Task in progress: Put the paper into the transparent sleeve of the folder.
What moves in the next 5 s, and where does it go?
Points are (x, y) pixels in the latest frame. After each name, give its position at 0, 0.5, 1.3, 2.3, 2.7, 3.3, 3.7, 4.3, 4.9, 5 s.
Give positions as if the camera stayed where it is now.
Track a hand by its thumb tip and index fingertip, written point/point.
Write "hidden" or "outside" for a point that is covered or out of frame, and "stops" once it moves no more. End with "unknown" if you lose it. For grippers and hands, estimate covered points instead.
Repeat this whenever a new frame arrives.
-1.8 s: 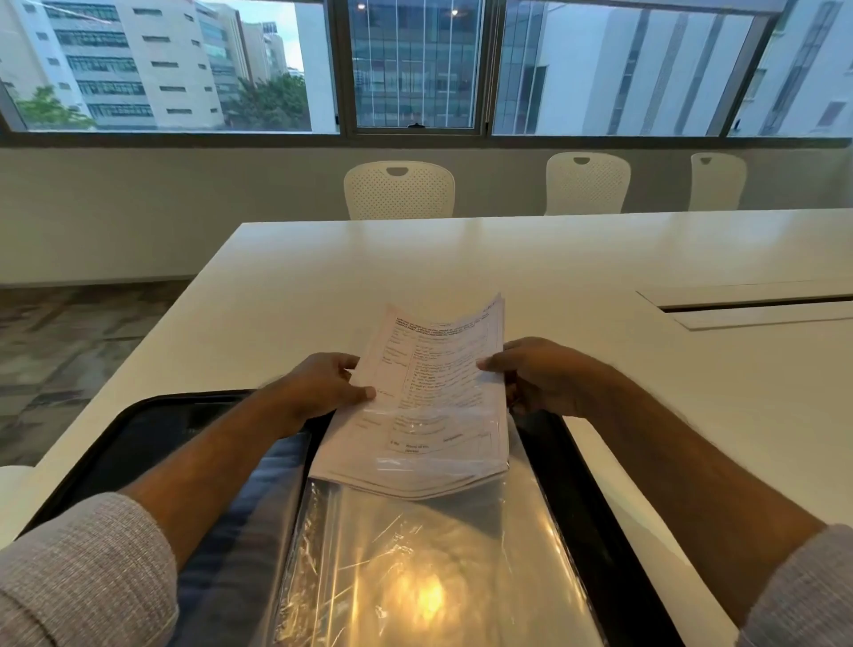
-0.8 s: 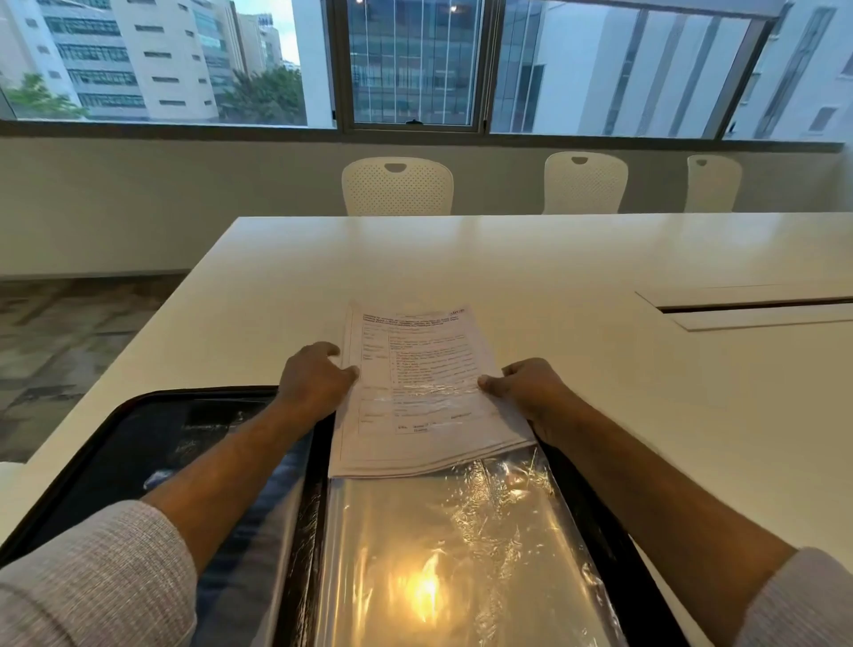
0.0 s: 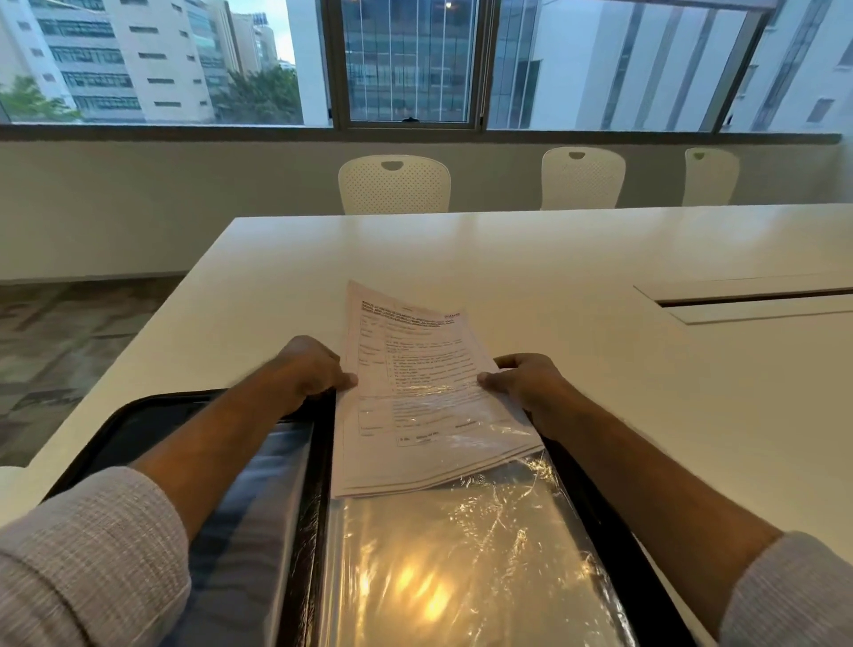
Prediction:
printed white paper sheets: (420, 396) (423, 409) (422, 429) (440, 465) (448, 503) (452, 520) (450, 521) (452, 525) (457, 564) (460, 563)
left hand: (355, 384)/(343, 377) (349, 374)/(342, 374) (357, 375)/(350, 374) (407, 332)/(418, 339) (413, 363)/(425, 367) (432, 408)/(425, 408) (398, 395)/(387, 402) (382, 391)/(360, 376) (407, 486)/(369, 415) (411, 490)/(369, 416)
right hand: (479, 382)/(489, 370) (474, 383)/(484, 374) (474, 384)/(486, 373) (480, 381)/(485, 371) (484, 383)/(486, 370) (484, 385)/(485, 381) (486, 380)/(489, 378) (497, 389)/(496, 366) (465, 433)/(493, 399) (470, 444)/(500, 402)

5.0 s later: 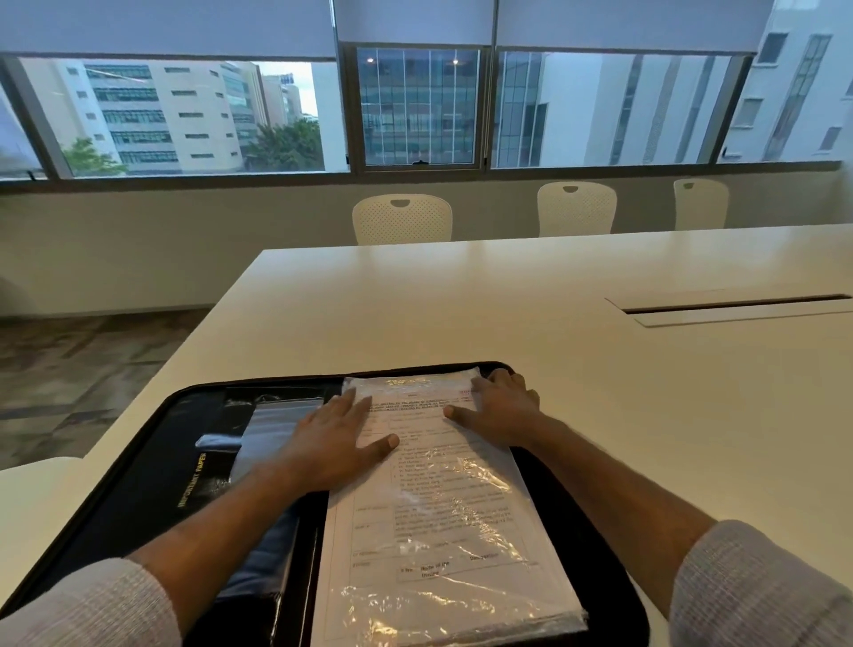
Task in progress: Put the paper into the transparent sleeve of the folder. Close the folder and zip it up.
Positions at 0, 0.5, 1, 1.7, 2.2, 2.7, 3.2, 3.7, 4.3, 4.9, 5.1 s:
black zippered portfolio folder: (309, 514) (309, 514) (309, 514) (346, 483) (359, 477) (414, 470) (469, 424) (463, 455) (474, 455) stops
left hand: (396, 440)/(367, 391) (403, 525)/(359, 453) (392, 521)/(356, 457) (104, 610)/outside outside (396, 534)/(343, 448) (525, 568)/(471, 484) (442, 621)/(424, 537) outside outside outside
right hand: (444, 409)/(474, 383) (458, 501)/(473, 431) (468, 489)/(481, 422) (426, 574)/(435, 484) (455, 530)/(489, 463) (463, 531)/(495, 469) (636, 452)/(589, 439) (573, 540)/(590, 498) (447, 618)/(459, 634) outside outside

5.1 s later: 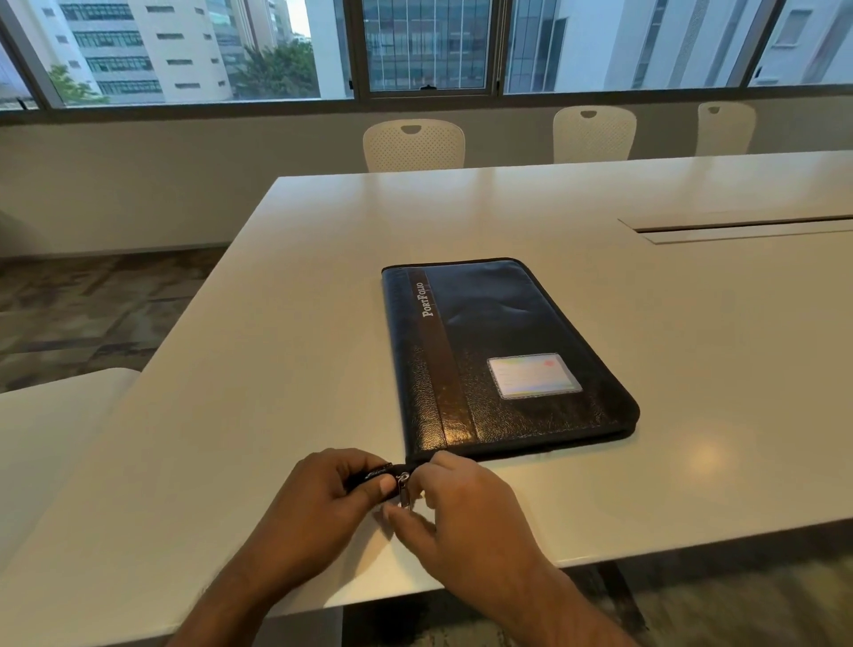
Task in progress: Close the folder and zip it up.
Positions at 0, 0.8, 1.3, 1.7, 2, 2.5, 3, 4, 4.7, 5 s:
left hand: (391, 474)/(405, 489) (360, 464)/(372, 469) (338, 466)/(351, 470) (415, 463)/(420, 427) (534, 448)/(530, 387) (519, 438)/(523, 389) (516, 448)/(531, 407) (619, 448)/(621, 391) (612, 437)/(610, 369) (613, 438)/(577, 346)
right hand: (380, 503)/(398, 497) (449, 456)/(457, 485) (501, 449)/(512, 480) (540, 445)/(549, 473) (535, 448)/(537, 462) (622, 431)/(630, 455) (623, 407)/(620, 413) (624, 410)/(622, 415) (621, 390)/(618, 395) (607, 369)/(605, 372)

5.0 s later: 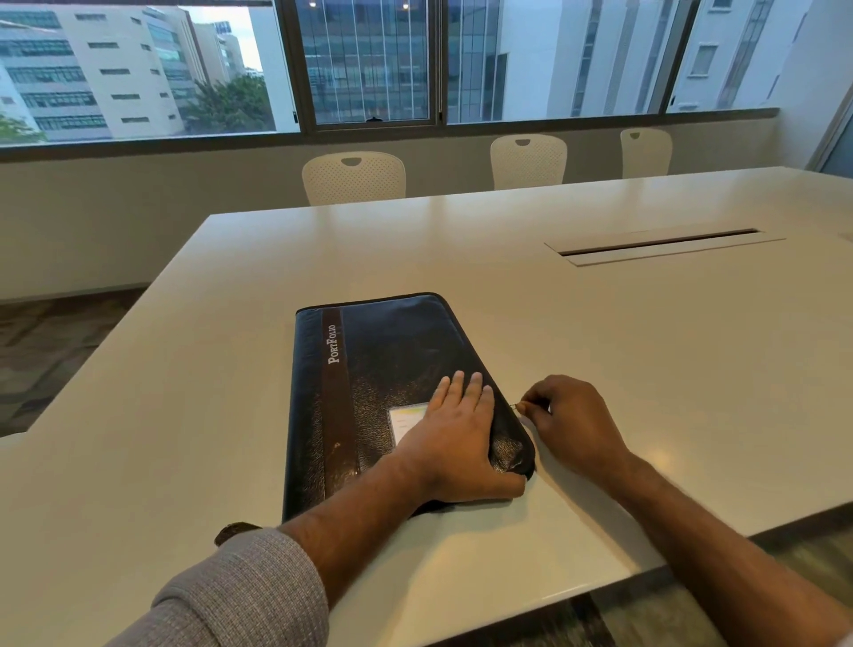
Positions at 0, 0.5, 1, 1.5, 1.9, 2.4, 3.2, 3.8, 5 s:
left hand: (524, 477)/(491, 380) (521, 469)/(489, 381) (522, 472)/(495, 387) (521, 475)/(496, 389) (522, 465)/(492, 388) (384, 342)/(348, 317) (385, 352)/(354, 318) (385, 352)/(353, 317) (457, 312)/(446, 295)
right hand: (520, 402)/(520, 404) (520, 405)/(522, 410) (501, 377)/(503, 382) (490, 359)/(490, 363) (486, 362)/(488, 368) (488, 362)/(481, 364) (461, 318)/(459, 322) (448, 303)/(448, 309) (453, 302)/(452, 307)

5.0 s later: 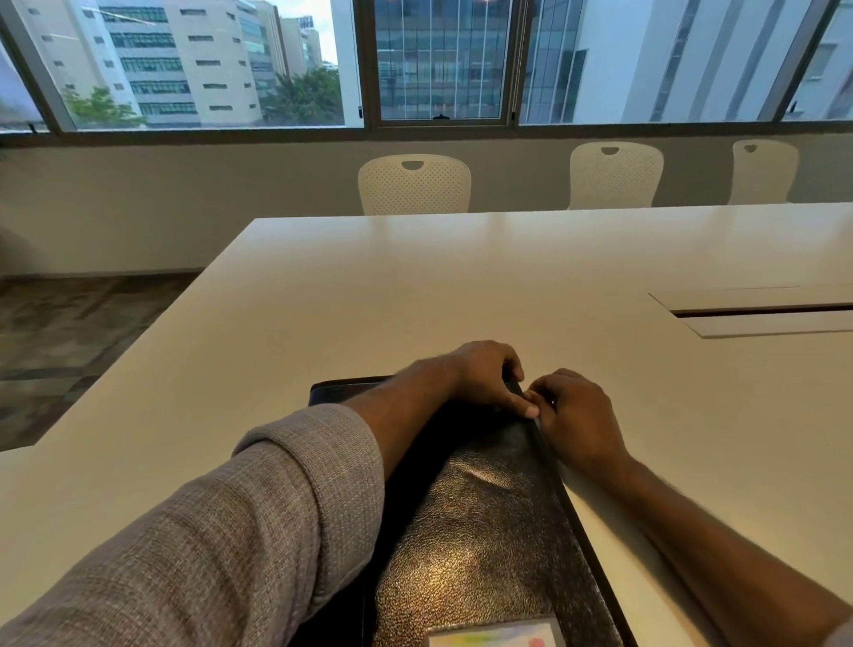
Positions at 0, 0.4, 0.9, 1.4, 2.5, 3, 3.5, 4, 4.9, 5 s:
black zippered portfolio folder: (450, 520) (448, 522) (453, 518) (452, 522) (455, 519) (456, 519) (451, 511) (443, 502) (433, 506) (436, 510)
left hand: (536, 411)/(519, 375) (536, 414)/(516, 385) (526, 408)/(505, 379) (524, 409)/(505, 377) (510, 376)/(492, 375) (509, 373)/(482, 369) (486, 369)/(474, 367) (445, 365)/(435, 359) (379, 384)/(356, 382) (372, 385)/(348, 378)
right hand: (530, 392)/(527, 396) (535, 396)/(533, 400) (522, 386)/(520, 391) (537, 414)/(532, 418) (500, 373)/(497, 369) (508, 373)/(498, 355) (489, 376)/(505, 389) (487, 377)/(500, 398) stops

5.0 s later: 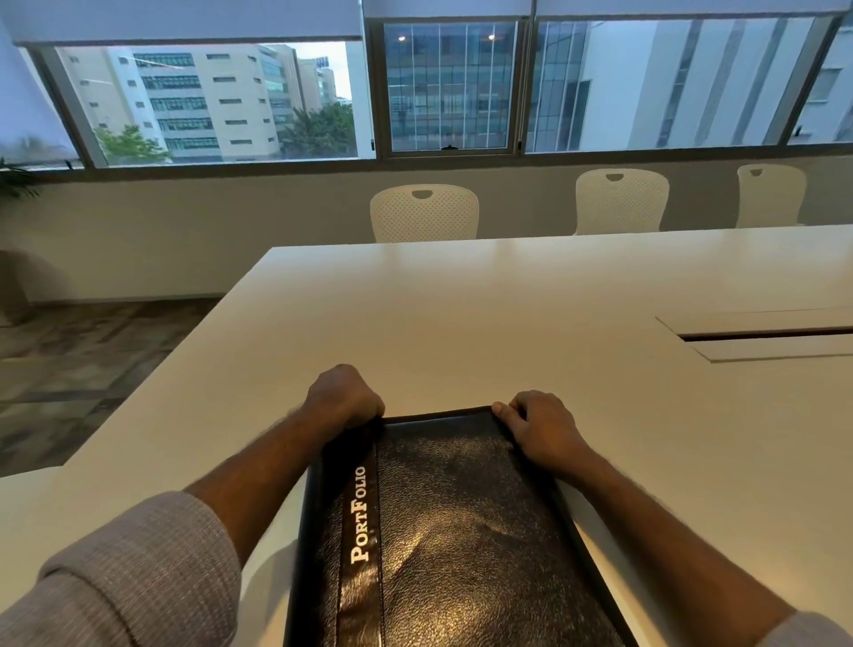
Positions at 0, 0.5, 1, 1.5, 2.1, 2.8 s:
left hand: (384, 408)/(362, 401) (369, 416)/(354, 407) (372, 404)/(363, 398) (371, 403)/(365, 400) (349, 408)/(338, 399) (341, 406)/(321, 414)

